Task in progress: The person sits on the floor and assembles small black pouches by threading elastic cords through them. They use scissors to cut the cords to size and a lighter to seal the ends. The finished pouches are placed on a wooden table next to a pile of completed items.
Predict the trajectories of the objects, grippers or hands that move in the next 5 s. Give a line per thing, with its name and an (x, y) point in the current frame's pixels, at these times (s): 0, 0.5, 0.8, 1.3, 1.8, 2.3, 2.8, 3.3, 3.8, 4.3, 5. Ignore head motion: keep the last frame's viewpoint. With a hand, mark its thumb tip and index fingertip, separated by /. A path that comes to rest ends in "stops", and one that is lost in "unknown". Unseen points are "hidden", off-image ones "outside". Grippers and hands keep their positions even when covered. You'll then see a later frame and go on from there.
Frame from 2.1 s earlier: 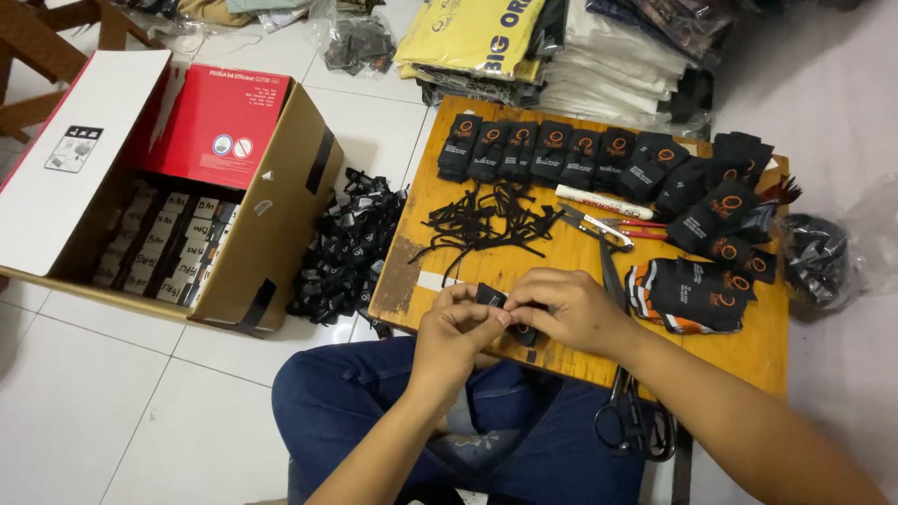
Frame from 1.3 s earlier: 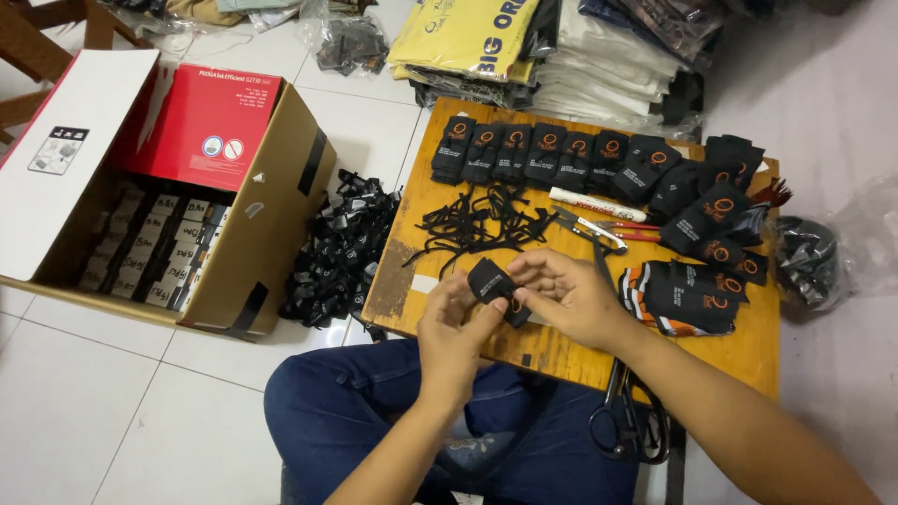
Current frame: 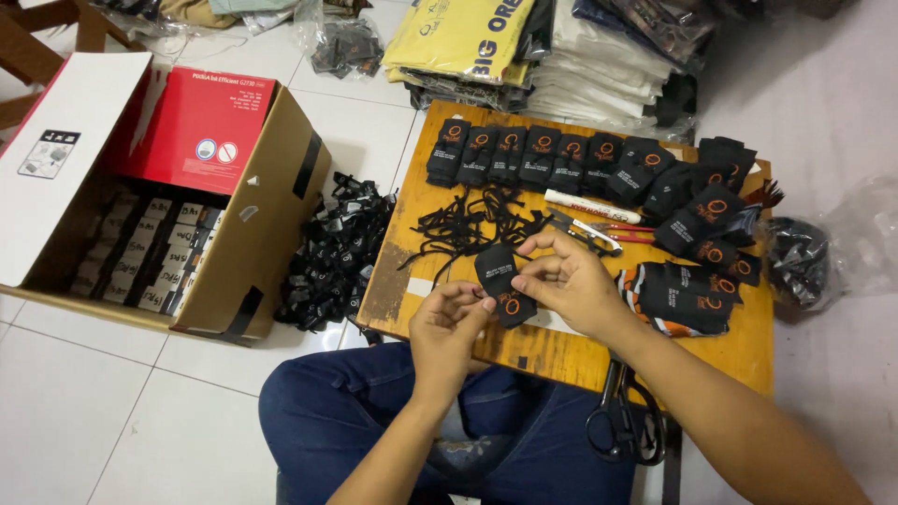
black pouch with orange logo: (505, 286) (505, 291) (502, 294) (522, 293) (525, 287) (505, 288) stops
left hand: (491, 302)/(478, 289) (493, 302)/(471, 282) (487, 305)/(467, 285) (400, 308)/(387, 280) (336, 364)/(332, 342) (403, 341)/(409, 334) (504, 336)/(478, 286) (491, 299)/(482, 299) (489, 299)/(486, 283) (495, 310)/(487, 299) (494, 304)/(472, 306)
right hand: (515, 284)/(519, 251) (516, 286)/(511, 261) (508, 308)/(511, 258) (528, 299)/(519, 258) (538, 296)/(529, 231) (522, 299)/(506, 251) (521, 299)/(498, 255) (523, 301)/(503, 252) (523, 301)/(502, 251) (528, 296)/(507, 268) (524, 293)/(513, 284)

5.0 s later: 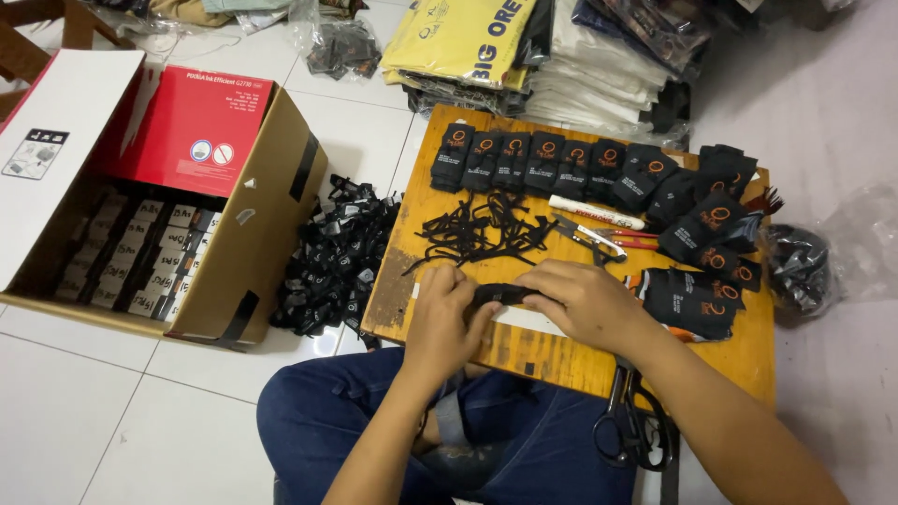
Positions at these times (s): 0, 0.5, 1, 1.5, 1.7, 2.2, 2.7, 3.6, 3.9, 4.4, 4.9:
left hand: (497, 307)/(475, 308) (495, 306)/(455, 323) (491, 291)/(472, 310) (470, 305)/(466, 309) (470, 303)/(467, 306) (502, 325)/(488, 286) (500, 325)/(484, 287) (494, 313)/(488, 310) (446, 293)/(450, 274) (441, 288)/(434, 293) (411, 352)/(413, 356)
right hand: (529, 296)/(518, 286) (531, 301)/(526, 272) (525, 295)/(521, 276) (562, 292)/(533, 272) (569, 288)/(534, 265) (530, 318)/(521, 270) (531, 313)/(523, 278) (528, 299)/(527, 295) (545, 259)/(541, 252) (538, 263)/(534, 243) (568, 253)/(568, 241)

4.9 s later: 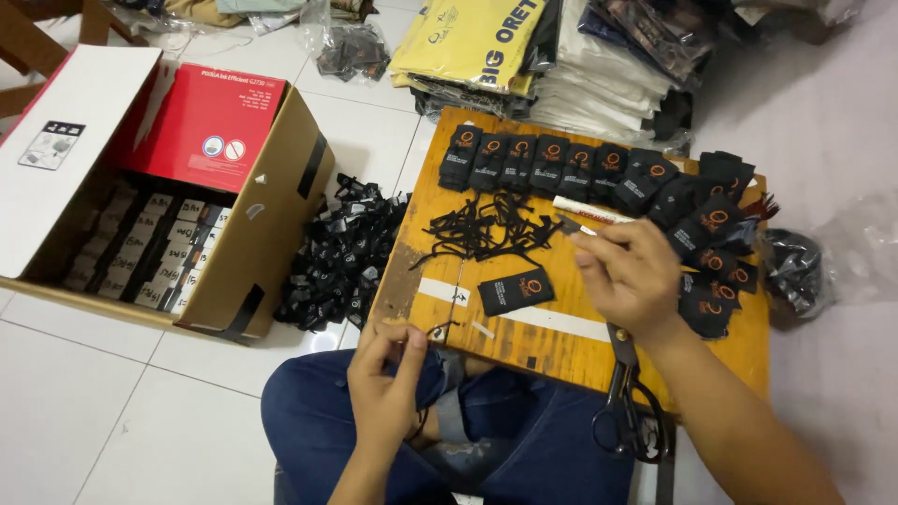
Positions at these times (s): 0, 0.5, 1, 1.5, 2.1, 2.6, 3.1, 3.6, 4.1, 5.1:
short black elastic cord: (441, 330) (436, 378) (431, 424) (439, 418) (492, 429) (492, 427) (477, 420) stops
left hand: (422, 339)/(424, 343) (463, 443)/(466, 436) (405, 413)/(424, 354) (438, 415)/(441, 362) (450, 441)/(464, 393) (474, 435)/(477, 428) (468, 421)/(471, 415) (473, 424)/(479, 417) (472, 426)/(480, 431) (468, 435)/(472, 434)
right hand: (578, 248)/(579, 237) (465, 460)/(460, 448) (488, 427)/(475, 419) (455, 443)/(441, 429) (493, 443)/(487, 426) (484, 442)/(477, 432) (479, 430)/(472, 436) (474, 432)/(471, 437) (473, 434)/(470, 414) (496, 416)/(491, 413)

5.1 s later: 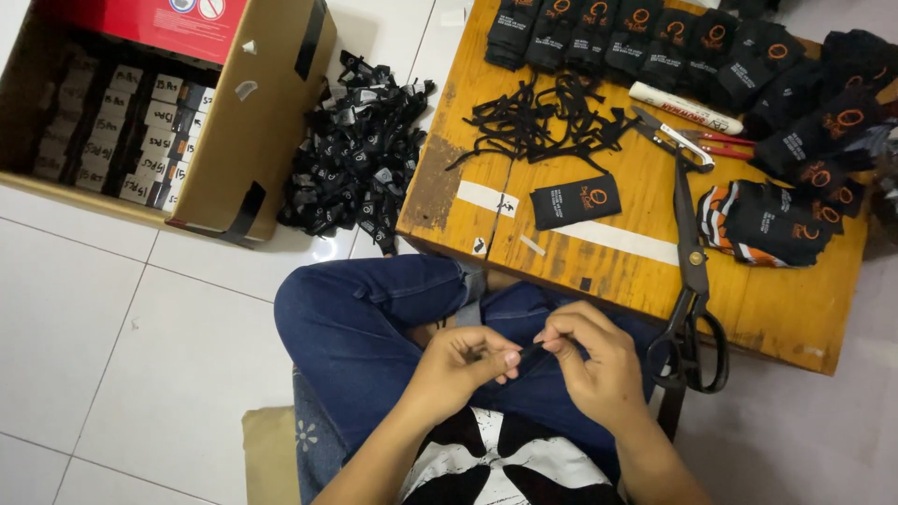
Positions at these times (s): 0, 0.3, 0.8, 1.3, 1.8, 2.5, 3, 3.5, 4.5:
left hand: (514, 360)/(518, 358) (504, 354)/(511, 358) (513, 351)/(519, 344) (514, 352)/(520, 343) (518, 353)/(513, 347) (512, 345)/(514, 343) (508, 344)/(514, 335) (520, 354)/(522, 349) (513, 349)/(525, 350)
right hand: (549, 341)/(545, 340) (543, 335)/(544, 333) (525, 342)/(527, 343) (520, 357)/(526, 335) (527, 353)/(540, 348) (517, 350)/(518, 339) (522, 344)/(521, 335) (528, 346)/(536, 342) (529, 351)/(535, 350)

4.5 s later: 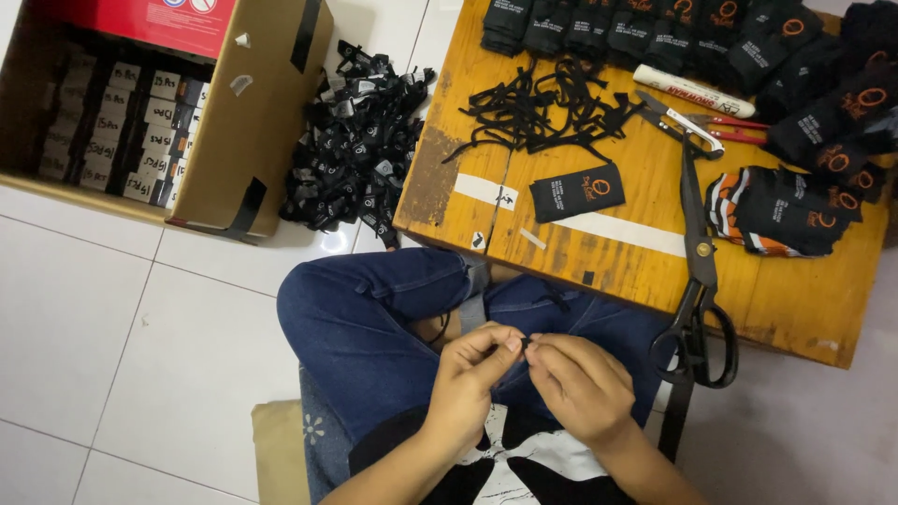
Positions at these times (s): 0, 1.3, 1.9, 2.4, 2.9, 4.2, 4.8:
short black elastic cord: (525, 344) (531, 352) (508, 372) (505, 368) (545, 370) hidden hidden
left hand: (516, 346)/(529, 347) (525, 358)/(525, 353) (529, 376)/(529, 374) (533, 372)/(544, 368) (531, 372)/(540, 382) (526, 410)/(478, 443) (507, 356)/(495, 399)
right hand: (533, 349)/(538, 349) (548, 361)/(546, 362) (546, 362)/(543, 359) (519, 406)/(523, 346) (540, 372)/(535, 350) (544, 445)/(555, 444) (510, 433)/(530, 371)

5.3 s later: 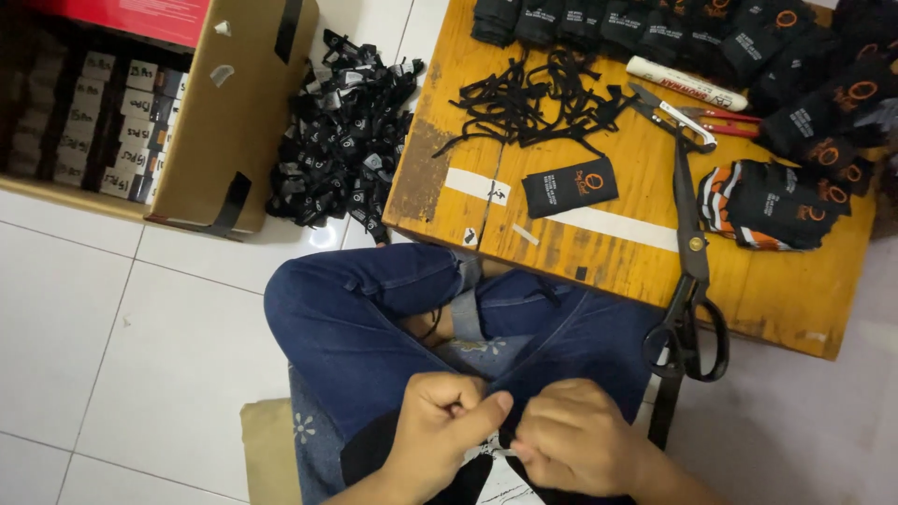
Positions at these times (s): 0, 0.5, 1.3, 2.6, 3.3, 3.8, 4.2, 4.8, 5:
short black elastic cord: hidden hidden (530, 348) (508, 354) (489, 360) (487, 362) (488, 361) (487, 348) (484, 352)
large black tailor scissors: (693, 264) (693, 264) (693, 264) (675, 360) (603, 386) (599, 385) (593, 384) (684, 323) (724, 299)
left hand: (504, 404)/(462, 439) (529, 371)/(526, 379) (527, 354)/(529, 352) (533, 360)/(524, 339) (520, 357)/(485, 343) (517, 356)/(490, 350) (518, 356)/(490, 349) (509, 346)/(503, 317) (515, 344)/(521, 328)
right hand: (513, 441)/(530, 450) (549, 388)/(562, 390) (680, 330)/(724, 294) (692, 367)/(643, 361) outside/(591, 370) outside/(588, 370) (558, 480)/(579, 374) (630, 392)/(699, 322) (675, 372)/(737, 316)

